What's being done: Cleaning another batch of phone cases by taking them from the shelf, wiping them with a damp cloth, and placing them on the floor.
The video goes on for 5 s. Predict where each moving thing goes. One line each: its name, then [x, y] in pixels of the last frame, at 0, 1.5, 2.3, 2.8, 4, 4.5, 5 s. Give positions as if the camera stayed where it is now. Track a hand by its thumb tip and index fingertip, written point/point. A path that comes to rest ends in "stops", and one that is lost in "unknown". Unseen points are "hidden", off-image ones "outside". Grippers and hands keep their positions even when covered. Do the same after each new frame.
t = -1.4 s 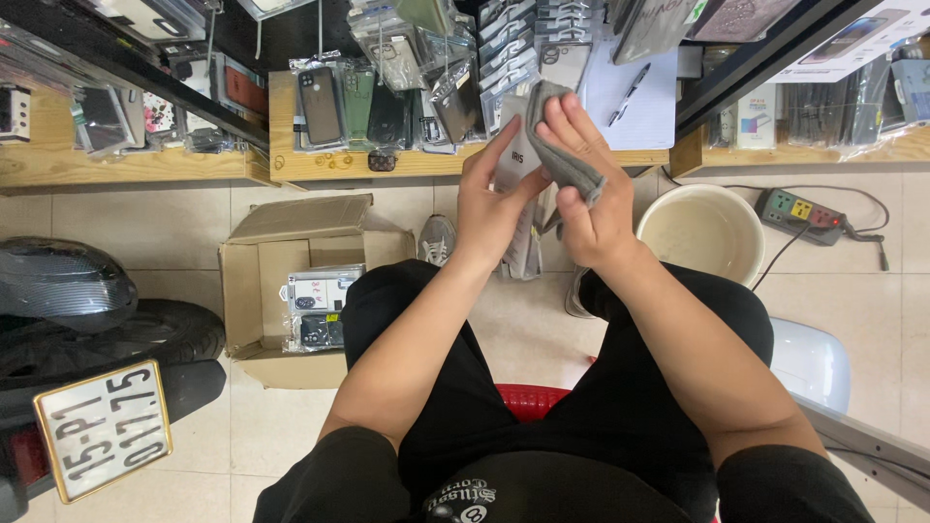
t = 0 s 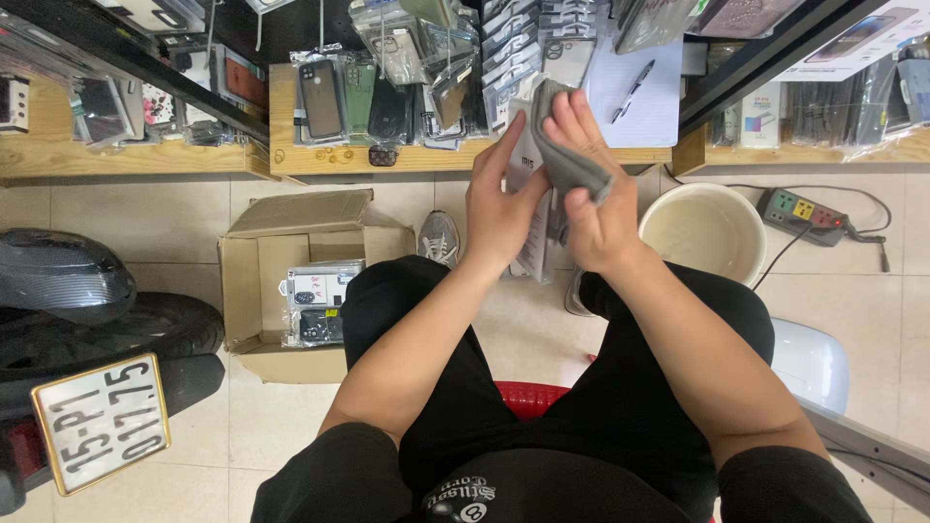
gold-trimmed phone case in IRIS box: [526, 174] [495, 172] [499, 166] [435, 138] [452, 144] stops
grey cleaning cloth: [564, 153] [597, 168] [517, 200] [497, 258] [560, 230] [566, 193] [527, 163]
left hand: [548, 177]/[521, 120] [496, 131]/[470, 99] [487, 130]/[476, 104] [381, 96]/[432, 94] [390, 202]/[400, 90] [375, 152]/[434, 101] [393, 141]/[454, 100]
right hand: [578, 199]/[549, 130] [665, 144]/[601, 123] [530, 248]/[493, 187] [522, 301]/[475, 255] [597, 220]/[555, 205] [563, 257]/[563, 169] [528, 219]/[532, 150]

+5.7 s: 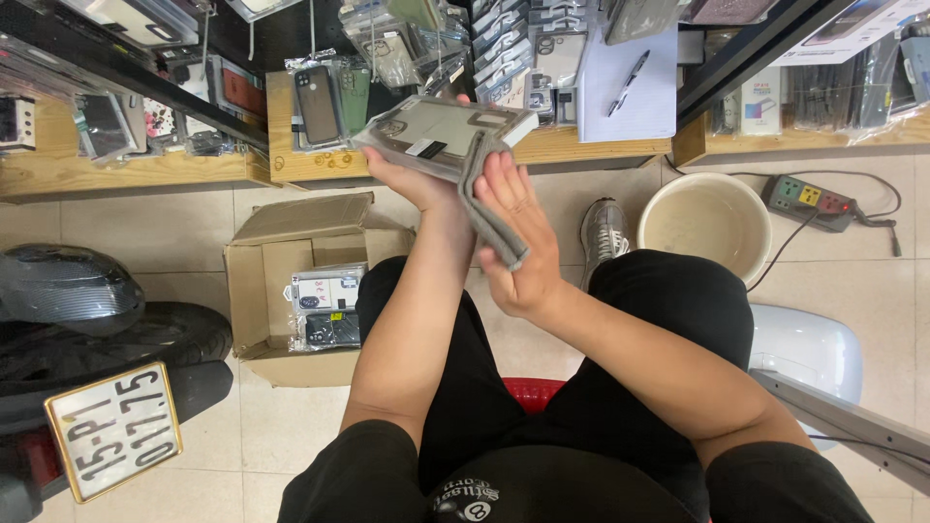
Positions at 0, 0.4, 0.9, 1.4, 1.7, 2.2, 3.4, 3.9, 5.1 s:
gold-trimmed phone case in IRIS box: [439, 135] [433, 136] [402, 133] [449, 156] [409, 143] [416, 117] [557, 171] [546, 190] [495, 138]
grey cleaning cloth: [485, 203] [534, 150] [535, 209] [567, 173] [523, 224] [529, 178] [644, 131] [643, 171] [581, 185]
left hand: [360, 156]/[424, 107] [363, 155]/[422, 105] [337, 170]/[368, 96] [388, 208]/[404, 111] [371, 215]/[344, 112] [354, 120]/[400, 53] [544, 229]/[565, 139] [563, 252]/[561, 147] [516, 182]/[470, 92]
right hand: [482, 266]/[477, 187] [536, 184]/[537, 130] [579, 212]/[531, 201] [600, 170]/[578, 152] [567, 207]/[522, 191] [530, 272]/[490, 188] [717, 126]/[660, 78] [724, 165]/[621, 110] [614, 198]/[569, 136]

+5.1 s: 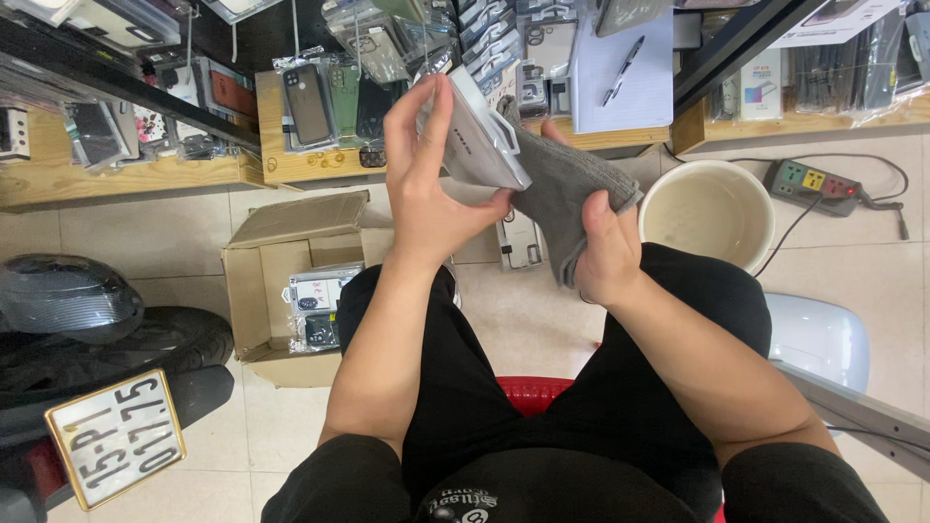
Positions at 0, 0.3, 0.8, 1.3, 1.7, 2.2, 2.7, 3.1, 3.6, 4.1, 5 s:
gold-trimmed phone case in IRIS box: [475, 139] [527, 173] [497, 151] [460, 129] [468, 137] [460, 136] [453, 131] [471, 131] [516, 147] [482, 135] [538, 223]
grey cleaning cloth: [564, 186] [596, 159] [571, 181] [559, 202] [554, 178] [541, 171] [524, 198] [588, 162] [589, 154] [567, 162] [609, 159]
left hand: [500, 182]/[444, 93] [546, 211]/[527, 128] [525, 185]/[476, 116] [501, 161]/[414, 88] [508, 158]/[457, 112] [501, 155]/[446, 107] [508, 147]/[445, 102] [502, 166]/[430, 92] [550, 192]/[494, 99] [517, 187]/[448, 84] [546, 283]/[556, 170]
right hand: [596, 201]/[551, 135] [622, 180]/[584, 105] [581, 211]/[556, 141] [574, 228]/[532, 182] [538, 191]/[542, 132] [537, 189]/[530, 138] [520, 214]/[506, 169] [653, 135]/[600, 111] [635, 154]/[581, 85] [613, 163]/[558, 109] [670, 169]/[614, 87]

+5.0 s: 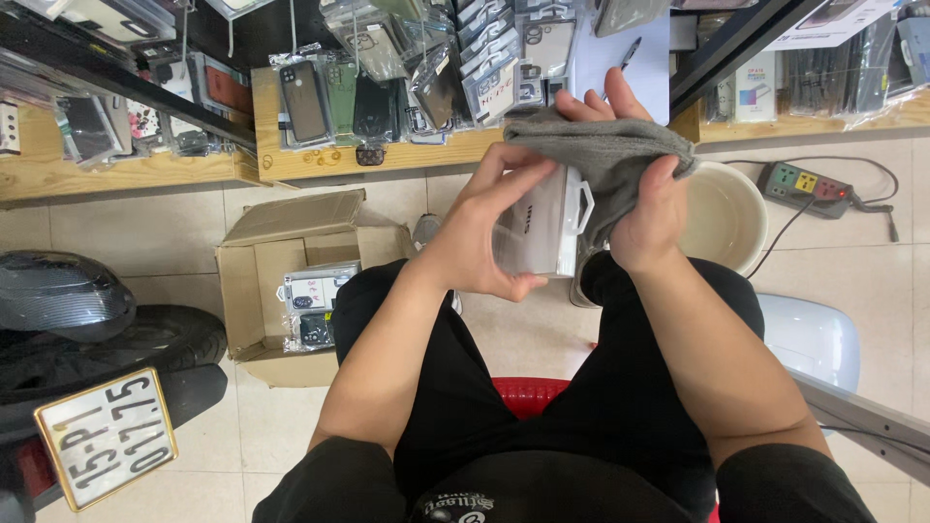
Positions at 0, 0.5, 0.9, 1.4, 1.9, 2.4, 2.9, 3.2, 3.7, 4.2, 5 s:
gold-trimmed phone case in IRIS box: [538, 221] [501, 162] [468, 148] [471, 148] [460, 127] [475, 141] [483, 145] [466, 136] [506, 167] [481, 147] [373, 137]
grey cleaning cloth: [610, 157] [610, 136] [526, 145] [525, 141] [575, 158] [556, 172] [570, 162] [545, 172] [580, 151] [482, 187] [515, 212]
left hand: [545, 281]/[556, 168] [533, 208]/[513, 107] [506, 181]/[462, 91] [535, 174]/[464, 94] [492, 153]/[437, 85] [523, 156]/[466, 99] [533, 157]/[480, 107] [518, 150]/[450, 92] [502, 152]/[491, 98] [427, 136]/[490, 123] [289, 150]/[336, 105]
right hand: [671, 167]/[615, 85] [658, 158]/[549, 95] [536, 199]/[510, 143] [531, 186]/[515, 130] [637, 133]/[622, 189] [557, 174]/[544, 133] [562, 163]/[553, 125] [548, 185]/[529, 152] [628, 182]/[573, 101] [457, 276]/[424, 216] [548, 204]/[508, 226]

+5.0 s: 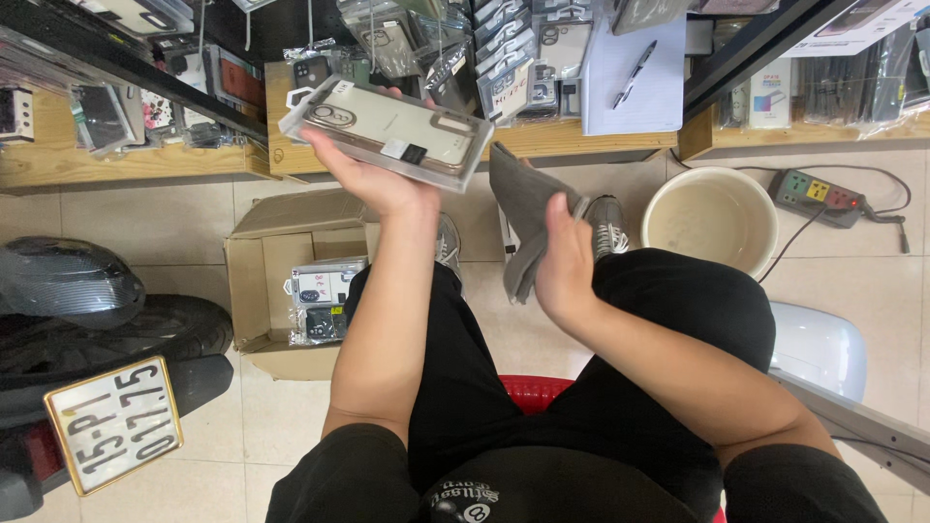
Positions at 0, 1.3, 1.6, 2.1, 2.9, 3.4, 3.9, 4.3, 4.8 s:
gold-trimmed phone case in IRIS box: [389, 132] [451, 134] [468, 116] [480, 153] [481, 141] [462, 145] [534, 220] [489, 148] [404, 126]
grey cleaning cloth: [529, 211] [566, 190] [572, 170] [637, 121] [480, 203] [565, 161] [541, 126] [488, 177] [459, 240]
left hand: [307, 143]/[355, 99] [372, 141]/[392, 84] [399, 105]/[388, 100] [434, 136]/[471, 130] [410, 114]/[512, 96] [403, 109]/[460, 78] [514, 164]/[553, 122] [429, 125]/[494, 114] [319, 102]/[416, 56]
right hand: [563, 204]/[521, 225] [582, 141]/[564, 130] [534, 183]/[559, 143] [692, 106]/[655, 65] [465, 287]/[439, 218] [631, 118]/[600, 138] [547, 199]/[543, 109] [472, 266]/[444, 199] [466, 315]/[429, 268]

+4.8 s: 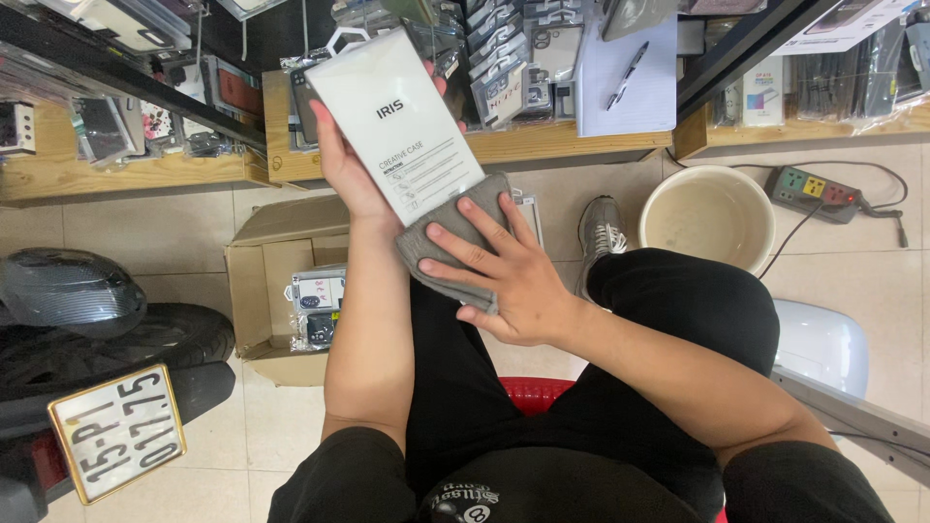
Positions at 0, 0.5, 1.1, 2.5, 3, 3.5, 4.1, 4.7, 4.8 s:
gold-trimmed phone case in IRIS box: [398, 134] [528, 225] [491, 217] [511, 158] [490, 149] [485, 160] [409, 122] [389, 153] [389, 151]
grey cleaning cloth: [453, 244] [528, 137] [501, 155] [608, 151] [601, 155] [554, 139] [571, 152] [487, 67] [486, 61]
left hand: [314, 112]/[408, 65] [474, 144]/[533, 123] [446, 144]/[497, 122] [570, 191]/[514, 107] [540, 178]/[478, 94] [540, 184]/[482, 102] [467, 132]/[372, 74] [326, 138]/[378, 92] [322, 141]/[375, 87]
right hand: [462, 319]/[425, 272] [535, 229]/[496, 148] [483, 235]/[463, 162] [655, 147]/[584, 120] [670, 141]/[600, 117] [576, 193]/[534, 148] [625, 100]/[626, 122] [538, 37]/[523, 45] [530, 56]/[530, 57]

